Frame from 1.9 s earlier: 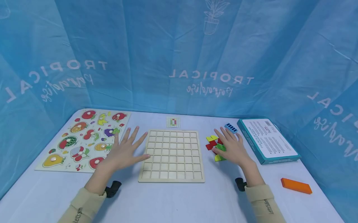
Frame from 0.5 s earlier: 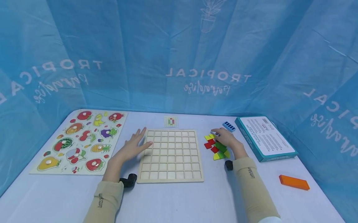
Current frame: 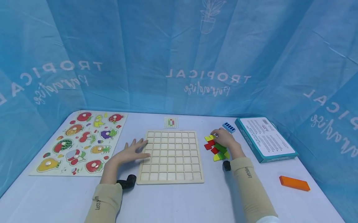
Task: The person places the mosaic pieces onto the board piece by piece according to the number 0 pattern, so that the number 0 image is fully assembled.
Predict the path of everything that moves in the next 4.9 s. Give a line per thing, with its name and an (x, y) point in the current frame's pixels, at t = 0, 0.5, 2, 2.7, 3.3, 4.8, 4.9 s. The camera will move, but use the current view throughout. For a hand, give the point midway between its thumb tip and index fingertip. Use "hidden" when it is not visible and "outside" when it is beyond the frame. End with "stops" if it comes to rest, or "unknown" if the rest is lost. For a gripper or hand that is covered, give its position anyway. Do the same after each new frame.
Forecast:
yellow mosaic piece: (211, 137) (212, 137) (210, 132) (204, 132) (192, 134) (171, 136) (169, 136)
right hand: (208, 137) (208, 138) (204, 130) (198, 130) (188, 131) (167, 133) (166, 134)

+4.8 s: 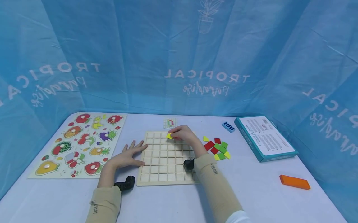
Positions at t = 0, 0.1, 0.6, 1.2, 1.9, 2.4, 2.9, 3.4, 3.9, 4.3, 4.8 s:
yellow mosaic piece: (170, 136) (169, 136) (165, 139) stops
right hand: (166, 134) (165, 134) (161, 137) (161, 139) (161, 140) (161, 140) (161, 139) (162, 135) (171, 134) (180, 133) (192, 132)

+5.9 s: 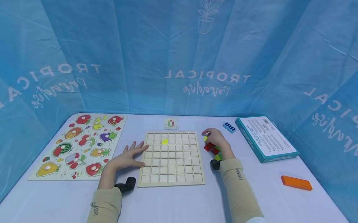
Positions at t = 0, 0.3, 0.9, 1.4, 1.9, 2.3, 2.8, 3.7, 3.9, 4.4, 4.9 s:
yellow mosaic piece: (205, 139) (205, 137) (197, 135) (192, 134) (186, 136) (183, 138) (180, 139) (179, 141) stops
right hand: (200, 138) (199, 136) (194, 135) (188, 133) (183, 134) (180, 137) (176, 138) (175, 139) stops

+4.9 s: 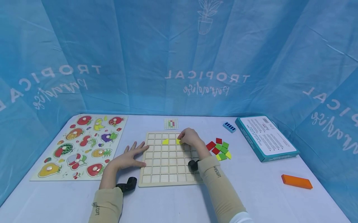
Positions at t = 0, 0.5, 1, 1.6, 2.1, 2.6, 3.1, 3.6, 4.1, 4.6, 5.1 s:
red square mosaic piece: (209, 147) (209, 147) (209, 147) (209, 147) (209, 147) (209, 147) (208, 148) (210, 146) (208, 140) (205, 137) (203, 137)
right hand: (175, 141) (176, 139) (180, 138) (191, 138) (198, 140) (203, 145) (203, 147) (203, 146) (204, 138) (202, 135) (199, 135)

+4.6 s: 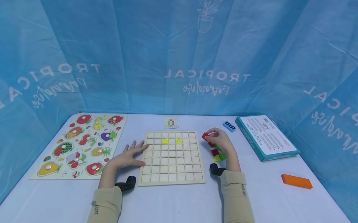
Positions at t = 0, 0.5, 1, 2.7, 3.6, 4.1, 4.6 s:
red square mosaic piece: (205, 136) (202, 136) (197, 134) (175, 137) (172, 140) stops
right hand: (202, 135) (199, 134) (194, 132) (171, 134) (169, 137) stops

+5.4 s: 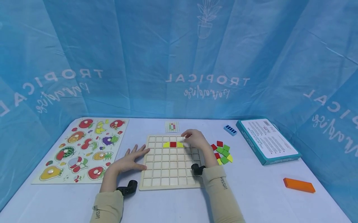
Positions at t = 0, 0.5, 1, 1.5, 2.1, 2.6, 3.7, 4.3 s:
red square mosaic piece: (214, 147) (214, 147) (214, 147) (214, 147) (212, 147) (209, 146) (203, 140) (197, 140)
right hand: (179, 137) (194, 138) (203, 141) (208, 144) (207, 145) (204, 144) (200, 138) (193, 138)

